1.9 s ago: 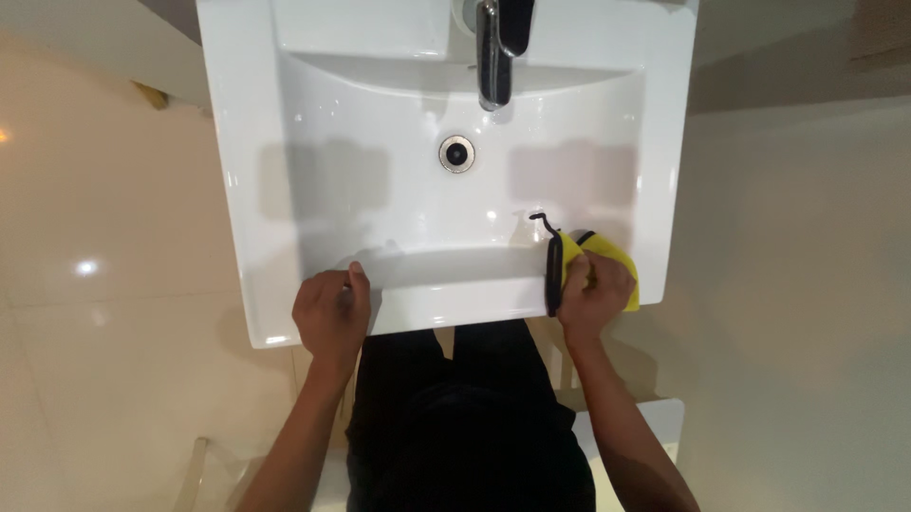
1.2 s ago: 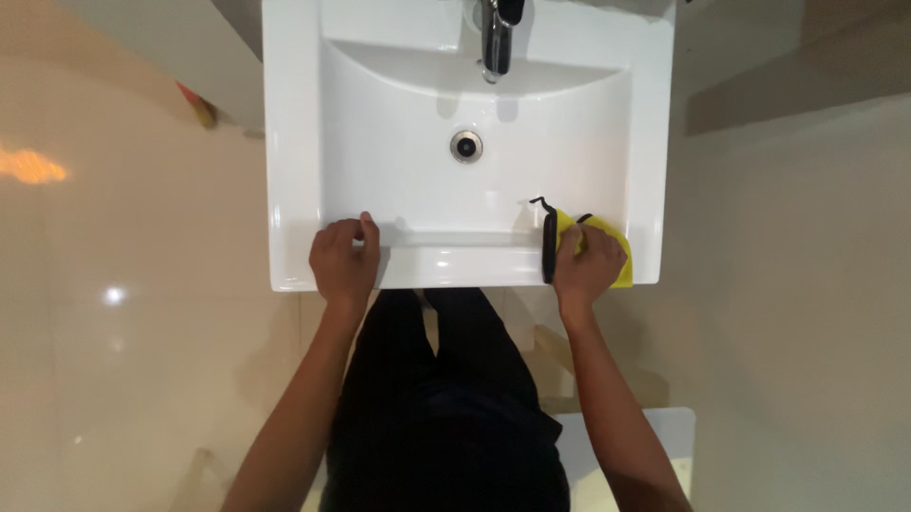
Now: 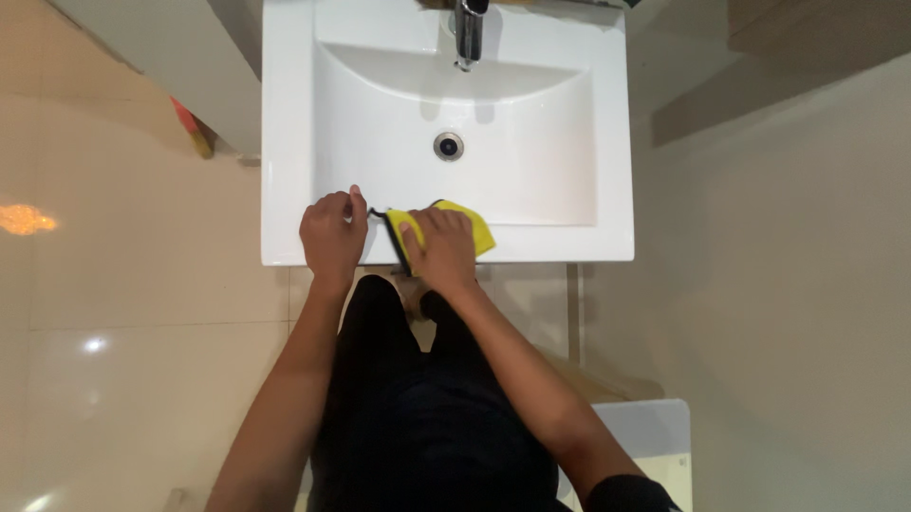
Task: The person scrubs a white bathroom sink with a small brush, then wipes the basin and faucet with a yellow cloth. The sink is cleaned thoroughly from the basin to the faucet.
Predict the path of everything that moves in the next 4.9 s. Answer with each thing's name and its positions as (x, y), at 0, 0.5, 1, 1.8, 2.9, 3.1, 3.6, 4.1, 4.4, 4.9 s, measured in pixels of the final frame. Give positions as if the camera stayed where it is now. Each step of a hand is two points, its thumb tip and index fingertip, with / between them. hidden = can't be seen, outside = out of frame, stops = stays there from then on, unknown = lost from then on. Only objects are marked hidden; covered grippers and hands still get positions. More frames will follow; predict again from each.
yellow cloth with black trim: (438, 233) (561, 223) (428, 232) (487, 232) (443, 244) (495, 242) (519, 238) (510, 235) (592, 228) (462, 242)
right hand: (411, 227)/(421, 214) (526, 198)/(543, 221) (397, 242)/(403, 218) (453, 254)/(464, 220) (418, 248)/(428, 215) (476, 247)/(485, 216) (500, 228)/(517, 205) (490, 231)/(506, 202) (579, 218)/(603, 198) (442, 243)/(448, 212)

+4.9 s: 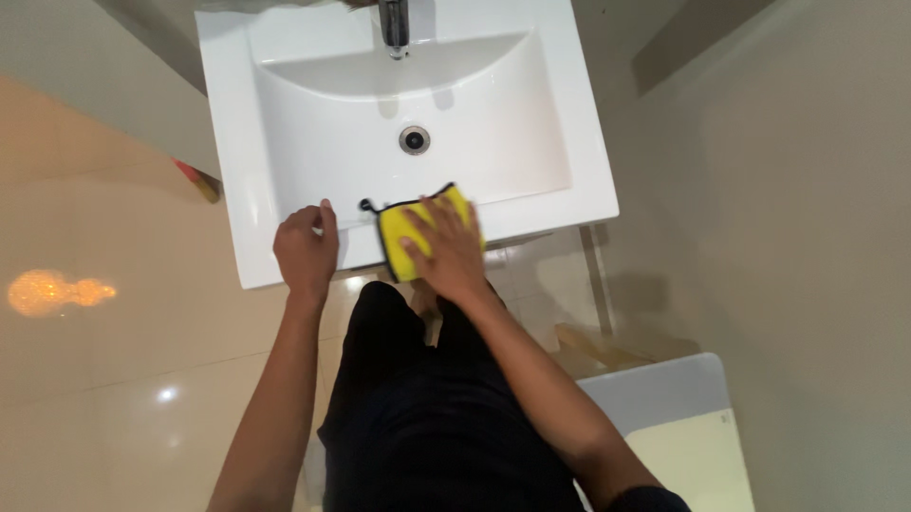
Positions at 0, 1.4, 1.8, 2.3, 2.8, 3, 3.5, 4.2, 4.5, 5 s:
yellow cloth with black trim: (428, 233) (421, 240) (260, 259) (254, 196) (259, 247) (258, 223) (244, 96) (262, 226) (352, 248) (426, 237)
left hand: (327, 203)/(326, 222) (459, 245)/(440, 206) (297, 249)/(262, 214) (293, 180)/(220, 138) (294, 230)/(220, 216) (299, 212)/(222, 185) (284, 94)/(214, 48) (305, 226)/(259, 196) (387, 251)/(357, 214) (365, 214)/(358, 200)
right hand: (407, 238)/(411, 206) (509, 191)/(524, 177) (510, 195)/(521, 184) (509, 197)/(515, 188) (510, 195)/(512, 194) (512, 193)/(513, 193) (514, 191)/(514, 189) (513, 192)/(514, 197) (509, 193)/(512, 194) (402, 253)/(404, 216)

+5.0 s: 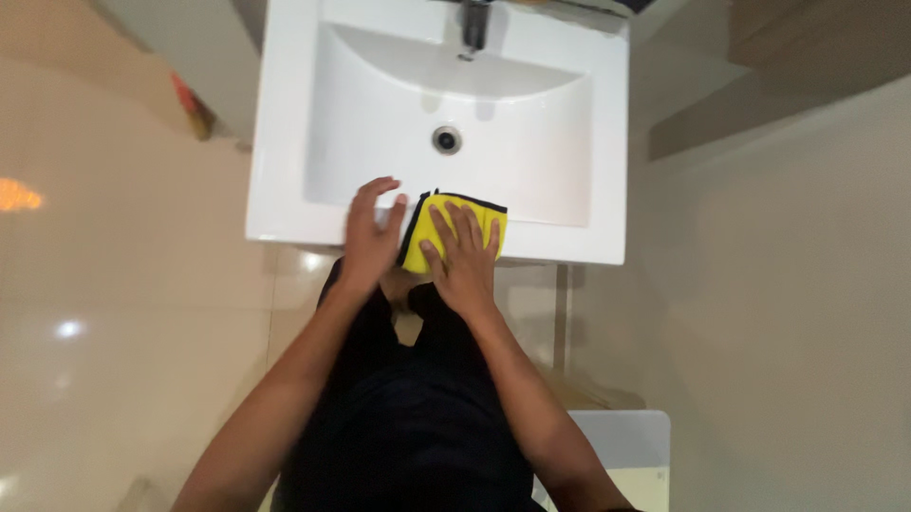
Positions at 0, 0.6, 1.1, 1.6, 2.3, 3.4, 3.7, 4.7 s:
yellow cloth with black trim: (454, 235) (569, 242) (436, 231) (599, 229) (559, 229) (514, 238) (523, 235) (585, 244)
left hand: (404, 198)/(398, 183) (412, 182)/(399, 196) (400, 178)/(394, 188) stops
right hand: (427, 245)/(437, 209) (546, 232)/(553, 218) (406, 234)/(417, 205) (574, 225)/(605, 208) (530, 218)/(544, 210) (479, 243)/(491, 221) (495, 239)/(510, 211) (561, 235)/(579, 215)

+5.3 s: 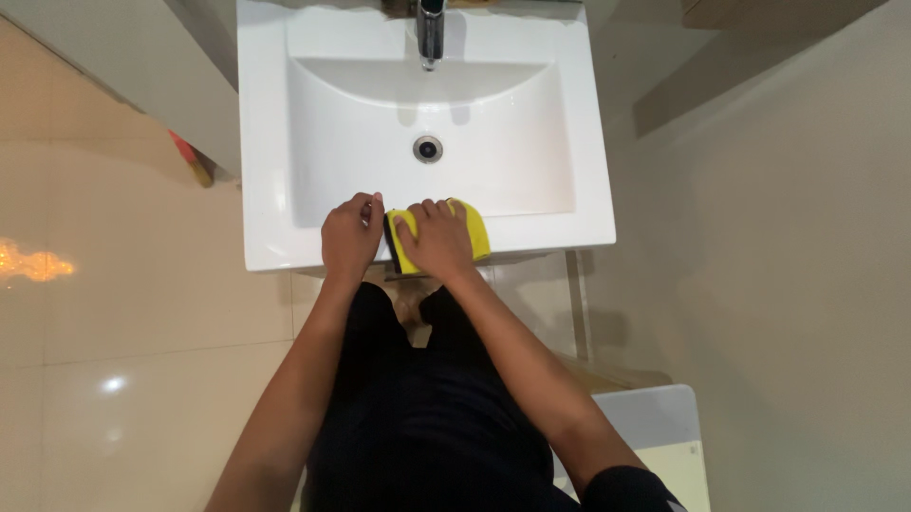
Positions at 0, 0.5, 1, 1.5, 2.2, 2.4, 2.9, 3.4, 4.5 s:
yellow cloth with black trim: (437, 236) (556, 226) (427, 236) (386, 245) (276, 202) (277, 160) (283, 203) (425, 238) (498, 226)
left hand: (380, 197)/(376, 209) (379, 196)/(376, 207) (386, 201)/(384, 201) (406, 270)/(399, 232) (325, 202)/(262, 165) (320, 166)/(266, 121) (331, 205)/(283, 174) (410, 242)/(399, 213) (451, 211)/(446, 211)
right hand: (402, 222)/(416, 212) (528, 216)/(539, 200) (435, 209)/(430, 184) (524, 199)/(508, 202) (536, 190)/(527, 203) (535, 193)/(526, 208) (534, 194)/(527, 209) (443, 232)/(442, 207) (456, 200)/(465, 169)

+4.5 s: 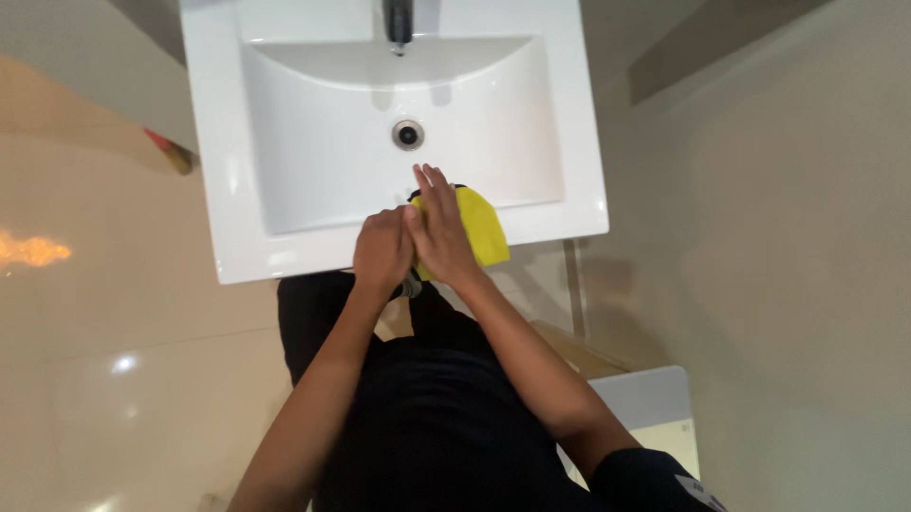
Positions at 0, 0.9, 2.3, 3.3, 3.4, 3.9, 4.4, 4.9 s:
yellow cloth with black trim: (461, 230) (444, 225) (433, 235) (434, 228) (489, 223) (464, 224) (538, 211) (417, 232)
left hand: (413, 216)/(409, 215) (407, 214)/(379, 185) (281, 207)/(280, 212) stops
right hand: (414, 208)/(424, 171) (416, 208)/(423, 207) (417, 259)/(413, 226) (405, 244)/(407, 213) (456, 224)/(464, 201) (424, 217)/(432, 216) (498, 203)/(506, 199) (376, 237)/(383, 219)

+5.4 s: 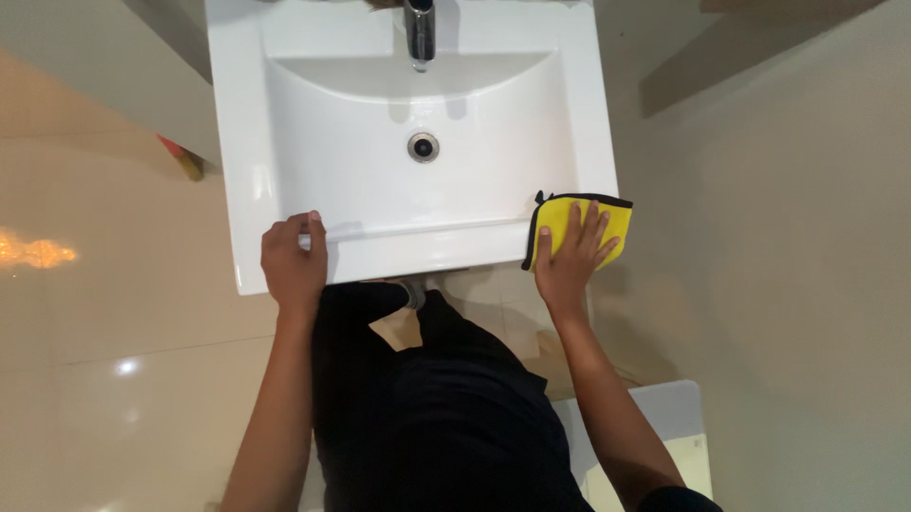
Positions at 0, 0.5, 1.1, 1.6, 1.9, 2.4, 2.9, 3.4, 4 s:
yellow cloth with black trim: (576, 233) (480, 239) (473, 247) (395, 260) (389, 260) (295, 263) (283, 237) (389, 240) (430, 239)
left hand: (315, 216)/(313, 222) (313, 216)/(312, 221) (308, 214)/(311, 223) (297, 208)/(306, 211) (418, 244)/(403, 231) (331, 260)/(312, 235) (327, 226)/(311, 214) (427, 212)/(411, 244) (342, 220)/(332, 204)
right hand: (542, 231)/(572, 205) (440, 241)/(456, 213) (447, 249)/(449, 224) (384, 249)/(380, 220) (487, 200)/(470, 203) (500, 197)/(503, 202) (501, 200)/(501, 205) (498, 200)/(497, 201) (426, 237)/(433, 212)

